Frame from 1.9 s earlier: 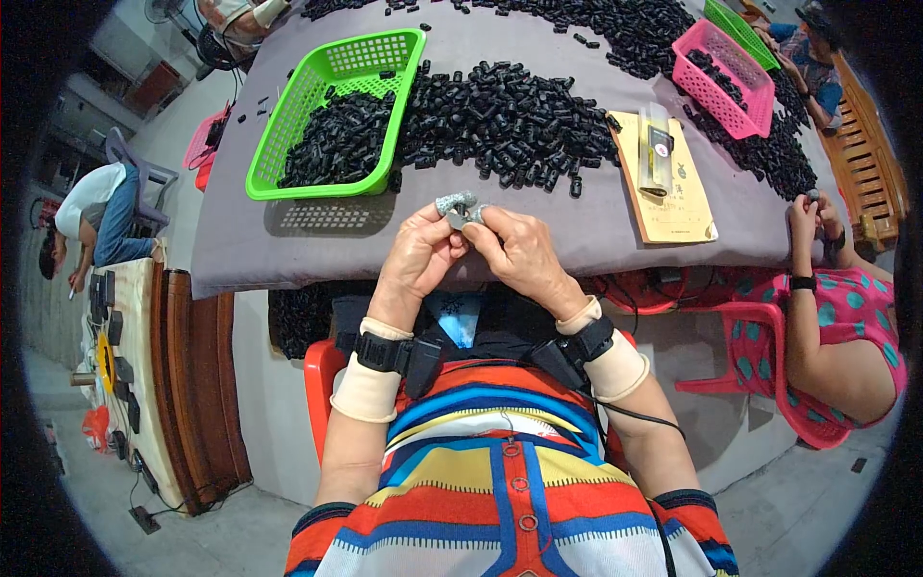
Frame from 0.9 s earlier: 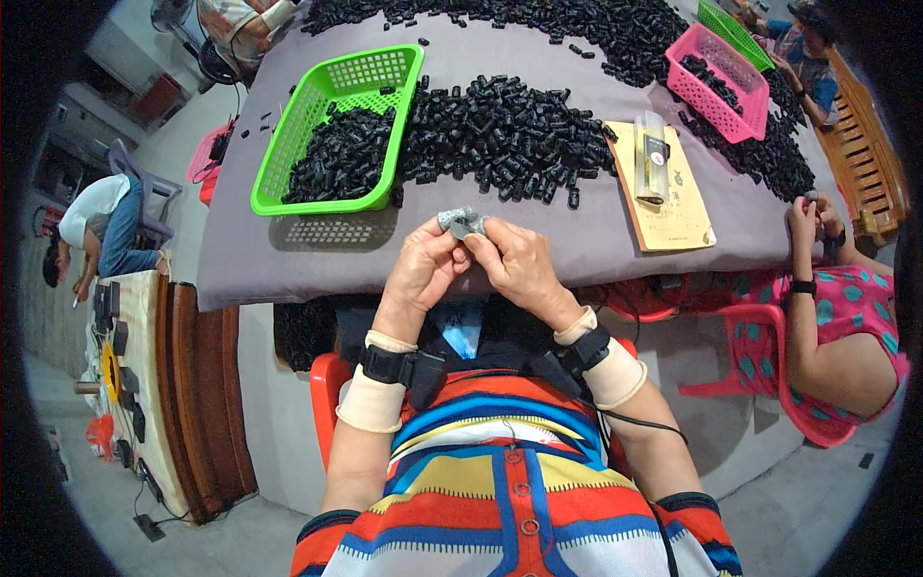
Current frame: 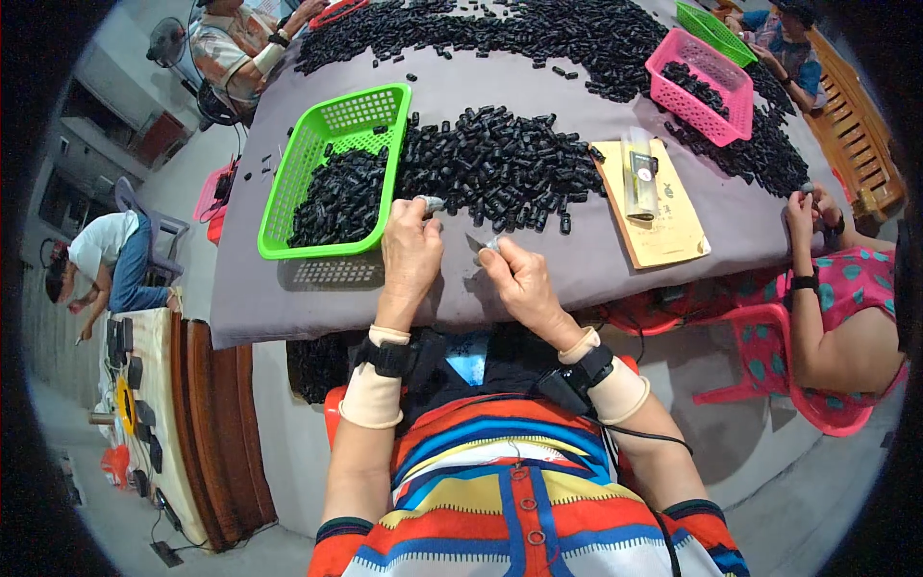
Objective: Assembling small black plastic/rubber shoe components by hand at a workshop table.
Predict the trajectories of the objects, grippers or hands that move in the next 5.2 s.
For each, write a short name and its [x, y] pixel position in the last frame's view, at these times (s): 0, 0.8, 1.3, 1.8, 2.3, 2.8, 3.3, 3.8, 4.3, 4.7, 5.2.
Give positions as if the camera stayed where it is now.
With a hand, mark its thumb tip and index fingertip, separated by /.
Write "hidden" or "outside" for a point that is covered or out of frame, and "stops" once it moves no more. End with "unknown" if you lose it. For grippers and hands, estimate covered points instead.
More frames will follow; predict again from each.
small trimming knife: [479, 248] [486, 238] [475, 254] [462, 264] [462, 263] stops
left hand: [438, 223]/[434, 212] [457, 244]/[461, 232] [447, 253]/[456, 232] [451, 253]/[460, 238] stops
right hand: [485, 253]/[501, 266] [494, 244]/[508, 264] [483, 258]/[499, 270] [474, 271]/[490, 277] [473, 270]/[489, 276] [468, 271]/[483, 274] stops

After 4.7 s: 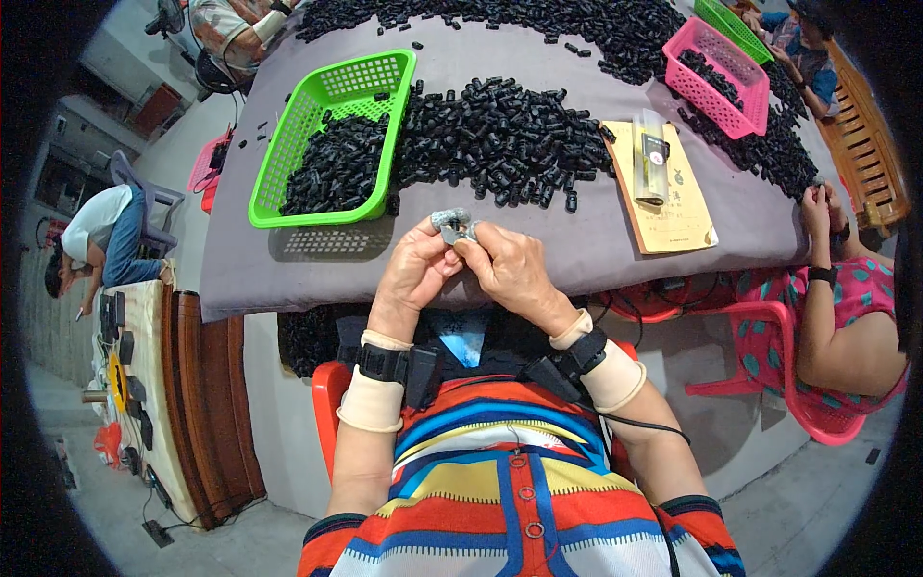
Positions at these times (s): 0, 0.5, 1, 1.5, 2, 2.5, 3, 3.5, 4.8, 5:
small trimming knife: [454, 237] [452, 235] [454, 237] [458, 234] [487, 217] [505, 210] [510, 206] [503, 213] [499, 211] [481, 221]
left hand: [448, 231]/[457, 217] [449, 230]/[458, 218] [448, 231]/[458, 220] [452, 232]/[459, 217] [327, 152]/[321, 136] [442, 177]/[438, 149] [470, 213]/[483, 186] [407, 244]/[401, 222] [449, 204]/[459, 190] [454, 217]/[462, 201]
right hand: [462, 244]/[480, 249] [459, 243]/[477, 247] [463, 246]/[481, 249] [465, 241]/[484, 248] [491, 219]/[499, 238] [509, 208]/[513, 232] [517, 200]/[517, 224] [508, 208]/[518, 228] [502, 212]/[518, 231] [493, 225]/[508, 238]

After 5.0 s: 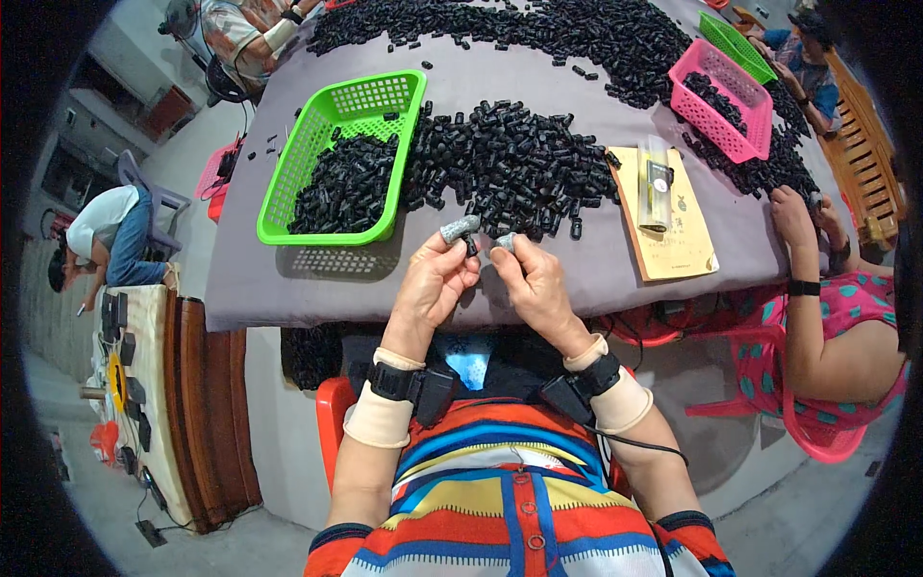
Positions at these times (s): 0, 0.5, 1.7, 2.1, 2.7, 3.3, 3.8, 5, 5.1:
small trimming knife: [487, 247] [470, 261] [497, 255] [496, 253] [471, 264] stops
left hand: [461, 241]/[469, 225] [460, 253]/[469, 234] [469, 260]/[474, 244] [467, 255]/[476, 240] [460, 259]/[468, 233] [459, 257]/[469, 237] stops
right hand: [499, 251]/[514, 263] [484, 268]/[498, 272] [485, 263]/[508, 263] [485, 260]/[509, 264] [480, 270]/[496, 272] unknown

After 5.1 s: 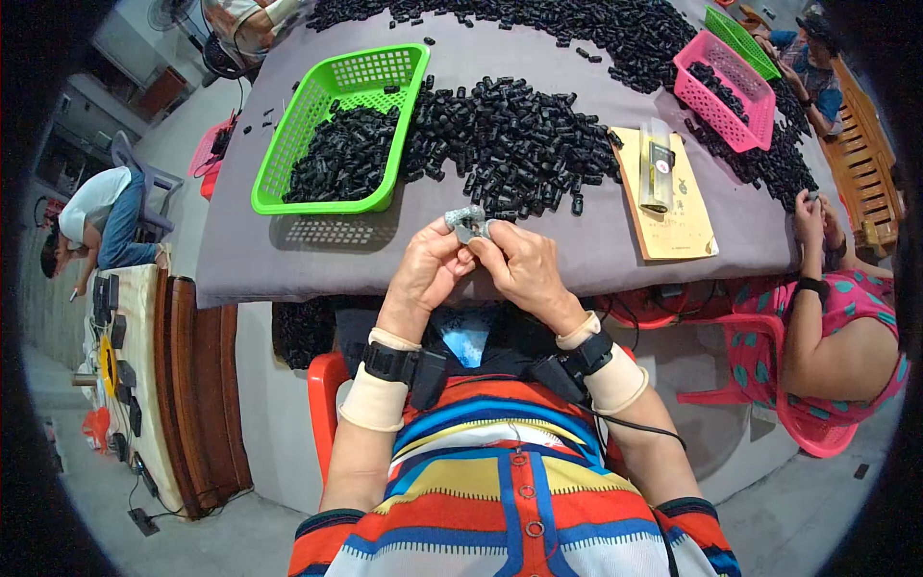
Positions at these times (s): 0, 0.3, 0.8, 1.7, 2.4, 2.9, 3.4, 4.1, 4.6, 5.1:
small trimming knife: [467, 235] [467, 236] [467, 231] [525, 210] [522, 211] [511, 214] [469, 235] [473, 227] [465, 236] [463, 238]
small black plastic piece: hidden hidden hidden [507, 231] [510, 225] [477, 223] [467, 221] stops
left hand: [461, 227]/[472, 217] [460, 227]/[471, 218] [465, 230]/[474, 221] [484, 220]/[491, 205] [503, 228]/[499, 219] [474, 220]/[483, 209] [457, 226]/[467, 207] [452, 223]/[465, 209] stops
right hand: [477, 242]/[493, 246] [477, 243]/[495, 247] [474, 237]/[491, 243] [551, 191]/[540, 221] [542, 192]/[536, 223] [522, 203]/[521, 229] [477, 242]/[495, 247] [482, 236]/[497, 242] [475, 244]/[493, 249] [474, 245]/[492, 250]

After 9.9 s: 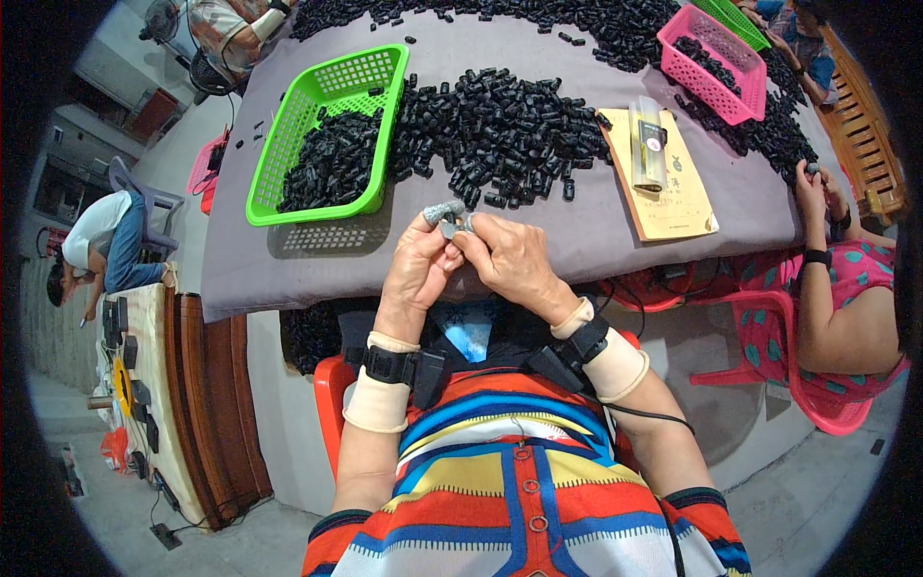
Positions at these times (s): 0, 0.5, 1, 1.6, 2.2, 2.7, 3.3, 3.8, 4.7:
small trimming knife: [451, 231] [452, 230] [461, 223] [501, 200] [513, 203] [470, 219] [453, 234] stops
small black plastic piece: hidden hidden hidden hidden [504, 212] [451, 223] stops
left hand: [446, 224]/[451, 208] [449, 226]/[456, 211] [448, 225]/[458, 213] [401, 175]/[404, 162] [496, 208]/[498, 186] [443, 219]/[448, 208] [439, 225]/[449, 209] stops
right hand: [460, 237]/[479, 241] [461, 236]/[479, 240] [474, 230]/[489, 238] [522, 185]/[523, 216] [526, 186]/[522, 217] [475, 227]/[494, 236] [465, 240]/[483, 243] stops

